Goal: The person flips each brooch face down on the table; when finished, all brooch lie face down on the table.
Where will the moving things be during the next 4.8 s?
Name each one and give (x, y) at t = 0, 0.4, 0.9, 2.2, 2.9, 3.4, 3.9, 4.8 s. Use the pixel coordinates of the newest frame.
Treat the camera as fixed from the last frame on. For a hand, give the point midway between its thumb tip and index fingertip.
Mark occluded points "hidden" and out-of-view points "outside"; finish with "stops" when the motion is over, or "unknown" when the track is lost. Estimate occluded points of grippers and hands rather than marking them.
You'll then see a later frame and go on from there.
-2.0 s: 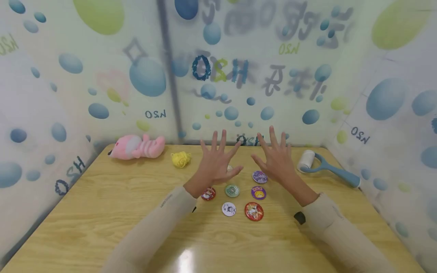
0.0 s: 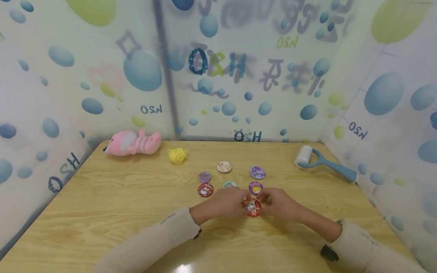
large red round brooch: (252, 207) (253, 207) (254, 208) (256, 200) (256, 199) (256, 205) stops
right hand: (253, 207) (252, 208) (255, 207) (258, 199) (259, 200) (257, 203) stops

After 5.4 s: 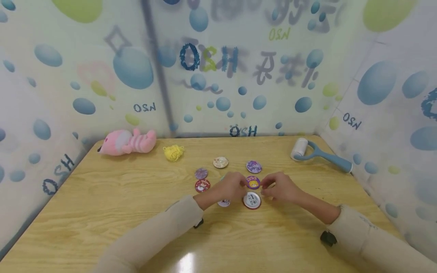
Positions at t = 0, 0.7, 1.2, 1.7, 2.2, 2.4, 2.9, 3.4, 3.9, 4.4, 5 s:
left hand: (243, 190) (246, 182) (247, 183) (245, 179) (246, 177) (245, 177) (247, 179) (247, 179) (246, 177) (247, 179) (247, 182)
right hand: (257, 190) (254, 182) (254, 183) (254, 179) (257, 178) (257, 178) (258, 177) (259, 175) (257, 176) (256, 179) (255, 181)

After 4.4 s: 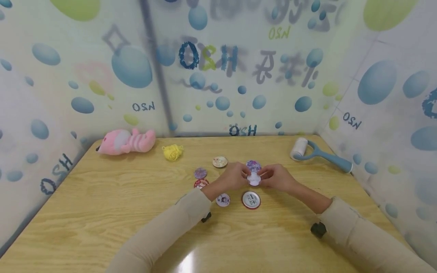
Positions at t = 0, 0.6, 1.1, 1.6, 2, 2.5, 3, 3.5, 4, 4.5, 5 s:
left hand: (247, 179) (247, 182) (247, 183) (245, 174) (244, 168) (245, 169) (245, 167) stops
right hand: (255, 179) (255, 181) (256, 182) (259, 173) (257, 168) (256, 167) (257, 164) stops

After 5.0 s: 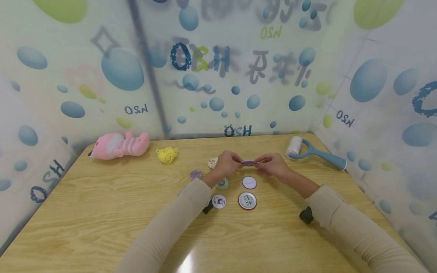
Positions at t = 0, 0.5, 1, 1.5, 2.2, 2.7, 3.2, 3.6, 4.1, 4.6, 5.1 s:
left hand: (239, 165) (239, 165) (241, 166) (240, 167) (242, 169) (241, 169) (241, 169) (239, 167) (232, 171) (221, 180) (214, 193)
right hand: (252, 164) (253, 163) (252, 166) (251, 167) (252, 168) (252, 168) (252, 168) (251, 167) (246, 172) (234, 184) (227, 191)

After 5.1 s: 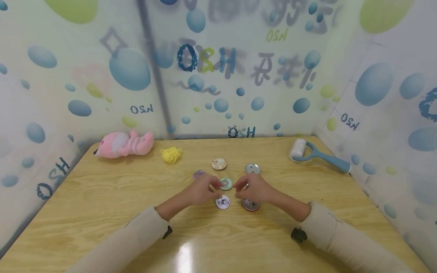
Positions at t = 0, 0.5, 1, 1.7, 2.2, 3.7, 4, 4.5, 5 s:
small white-lilac round brooch: (223, 202) (223, 202) (223, 202) (225, 202) (225, 202) (224, 194) (225, 193) (224, 195) (224, 198)
left hand: (218, 193) (215, 199) (215, 201) (217, 202) (216, 203) (216, 197) stops
right hand: (231, 192) (228, 196) (227, 197) (225, 200) (226, 202) (226, 194) stops

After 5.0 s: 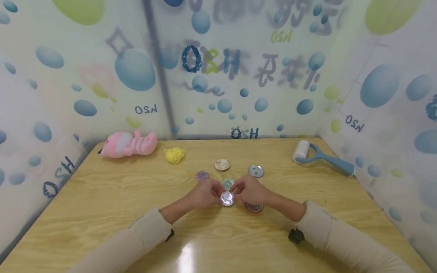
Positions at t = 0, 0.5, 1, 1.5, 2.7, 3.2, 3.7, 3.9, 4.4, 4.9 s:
left hand: (219, 199) (218, 201) (218, 203) (217, 201) (218, 189) (221, 188) (222, 189) (222, 189) (222, 189) (223, 184)
right hand: (227, 196) (227, 199) (227, 199) (227, 197) (231, 184) (230, 185) (231, 184) (231, 185) (231, 183) (232, 181)

